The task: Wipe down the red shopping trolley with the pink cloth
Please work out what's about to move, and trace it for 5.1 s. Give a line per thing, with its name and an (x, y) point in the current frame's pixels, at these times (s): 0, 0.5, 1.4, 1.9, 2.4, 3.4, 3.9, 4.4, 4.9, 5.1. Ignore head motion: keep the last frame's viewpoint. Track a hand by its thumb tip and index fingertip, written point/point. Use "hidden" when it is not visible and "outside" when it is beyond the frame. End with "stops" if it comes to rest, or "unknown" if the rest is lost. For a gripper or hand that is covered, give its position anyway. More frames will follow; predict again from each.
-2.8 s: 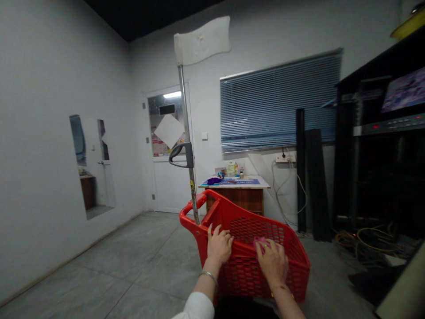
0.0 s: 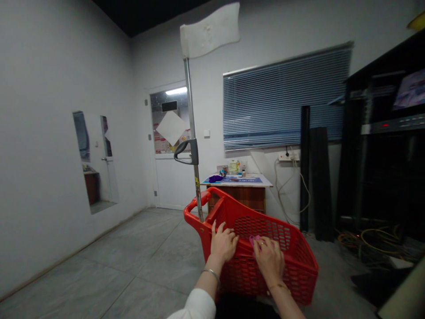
red shopping trolley: (248, 245) (246, 242) (241, 237) (240, 233) (237, 235) (237, 235) (238, 235) (242, 236) stops
pink cloth: (256, 241) (300, 264) (266, 260) (252, 257) (252, 260) (248, 258) (243, 261) (241, 261) (247, 261) (245, 261)
left hand: (238, 235)/(238, 238) (234, 231)/(233, 235) (235, 235)/(231, 228) (240, 249)/(239, 241) (227, 247)/(229, 239) (231, 249)/(233, 241) (228, 250)/(232, 242) (232, 251)/(232, 241) (238, 250)/(238, 242) (235, 250)/(236, 243)
right hand: (257, 242)/(257, 241) (297, 256)/(300, 265) (264, 247)/(268, 256) (253, 247)/(254, 254) (249, 249)/(252, 256) (248, 252)/(247, 253) (244, 254)/(244, 259) (239, 259)/(239, 257) (247, 257)/(248, 257) (245, 260)/(244, 258)

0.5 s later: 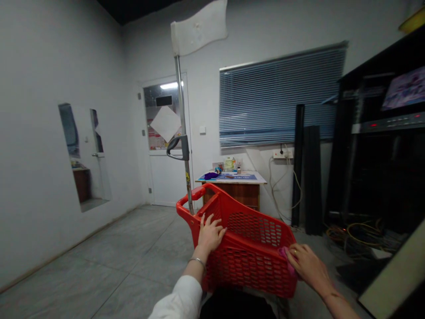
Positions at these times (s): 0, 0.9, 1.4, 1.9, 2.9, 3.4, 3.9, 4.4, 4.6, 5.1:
red shopping trolley: (238, 238) (233, 233) (232, 230) (230, 231) (230, 231) (230, 231) (235, 233) stops
pink cloth: (288, 258) (257, 255) (243, 253) (243, 255) (240, 254) (235, 256) (232, 257) (238, 256) stops
left hand: (226, 228)/(225, 232) (227, 232)/(224, 225) (232, 245)/(231, 237) (220, 243)/(222, 236) (223, 245)/(225, 237) (220, 246)/(224, 238) (224, 247)/(225, 238) (229, 246)/(230, 238) stops
right hand: (286, 250)/(288, 259) (255, 243)/(258, 251) (244, 243)/(246, 249) (241, 245)/(243, 251) (239, 248)/(239, 249) (235, 250)/(236, 254) (231, 255)/(231, 252) (239, 253)/(239, 252) (236, 256)/(235, 253) (236, 256)/(234, 253)

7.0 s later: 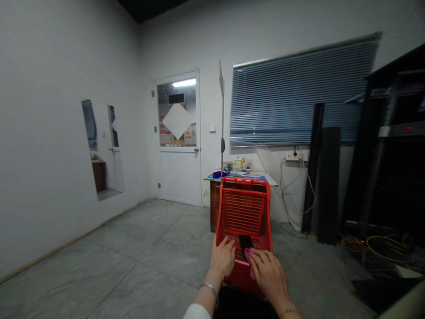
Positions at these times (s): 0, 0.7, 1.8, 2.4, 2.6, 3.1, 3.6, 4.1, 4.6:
red shopping trolley: (245, 234) (243, 234) (240, 233) (240, 232) (240, 232) (239, 232) (237, 232) (237, 227) (255, 234)
pink cloth: (251, 258) (255, 257) (256, 255) (258, 252) (250, 250) (256, 254) (248, 256) (242, 235) (251, 244)
left hand: (234, 247)/(238, 243) (236, 246)/(239, 243) (238, 248)/(240, 241) (239, 249)/(241, 243) (239, 249)/(241, 244) (235, 250)/(238, 250) (213, 239)/(216, 236) (220, 249)/(223, 239) (215, 241)/(221, 236)
right hand: (253, 259)/(249, 254) (255, 259)/(253, 253) (256, 258)/(252, 252) (258, 256)/(254, 249) (248, 255)/(245, 249) (256, 250)/(254, 253) (235, 251)/(235, 254) (236, 229)/(238, 233) (232, 235)/(236, 239)

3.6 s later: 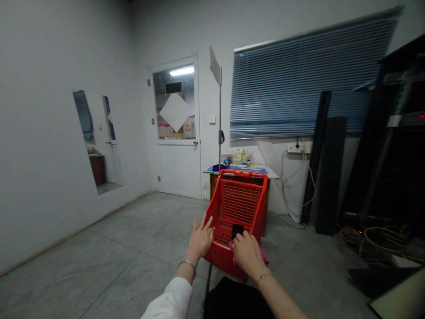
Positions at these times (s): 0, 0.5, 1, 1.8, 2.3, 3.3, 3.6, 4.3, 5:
red shopping trolley: (236, 225) (237, 220) (255, 226) (294, 250) (282, 243) (285, 248) (284, 246) (277, 242) (279, 244)
pink cloth: (247, 249) (241, 228) (250, 237) (244, 237) (246, 235) (264, 242) (256, 242) (259, 240) (281, 242)
left hand: (212, 231)/(215, 228) (219, 242)/(222, 232) (214, 234)/(220, 229) (228, 235)/(227, 239) (233, 235)/(233, 226) (233, 236)/(233, 228) stops
right hand: (234, 244)/(234, 247) (235, 222)/(237, 226) (232, 229)/(235, 232) (242, 241)/(243, 233) (241, 237)/(238, 232) (256, 238)/(256, 233) (245, 239)/(245, 234) (245, 238)/(243, 231) (266, 238)/(264, 231)

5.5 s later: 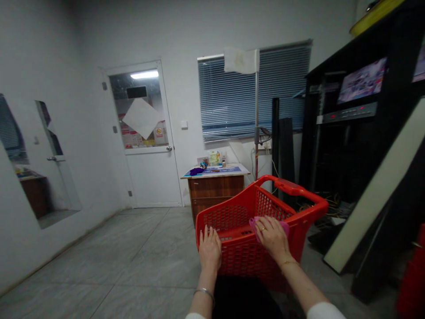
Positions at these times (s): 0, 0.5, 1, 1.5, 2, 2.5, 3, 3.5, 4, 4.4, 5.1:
pink cloth: (268, 227) (261, 229) (257, 230) (251, 232) (270, 227) (276, 223) (253, 230) (255, 231) (279, 222) (246, 234) (274, 226)
right hand: (257, 226)/(254, 220) (252, 228)/(248, 223) (246, 228)/(245, 224) (236, 229)/(235, 227) (253, 223)/(251, 221) (261, 220)/(258, 218) (243, 228)/(240, 225) (242, 227)/(240, 226) (262, 219)/(259, 218) (233, 229)/(231, 229) (257, 223)/(254, 218)

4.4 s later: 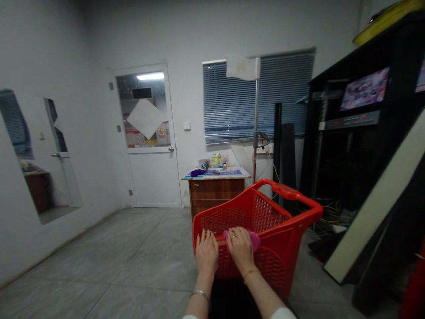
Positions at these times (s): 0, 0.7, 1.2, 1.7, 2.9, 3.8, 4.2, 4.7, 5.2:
pink cloth: (245, 237) (273, 231) (261, 231) (258, 234) (247, 236) (255, 234) (268, 231) (252, 234) (249, 236)
right hand: (232, 232)/(230, 232) (256, 227)/(253, 222) (250, 229)/(246, 226) (244, 230)/(243, 227) (239, 233)/(236, 230) (245, 232)/(242, 228) (254, 227)/(254, 225) (244, 234)/(243, 227) (238, 234)/(237, 229)

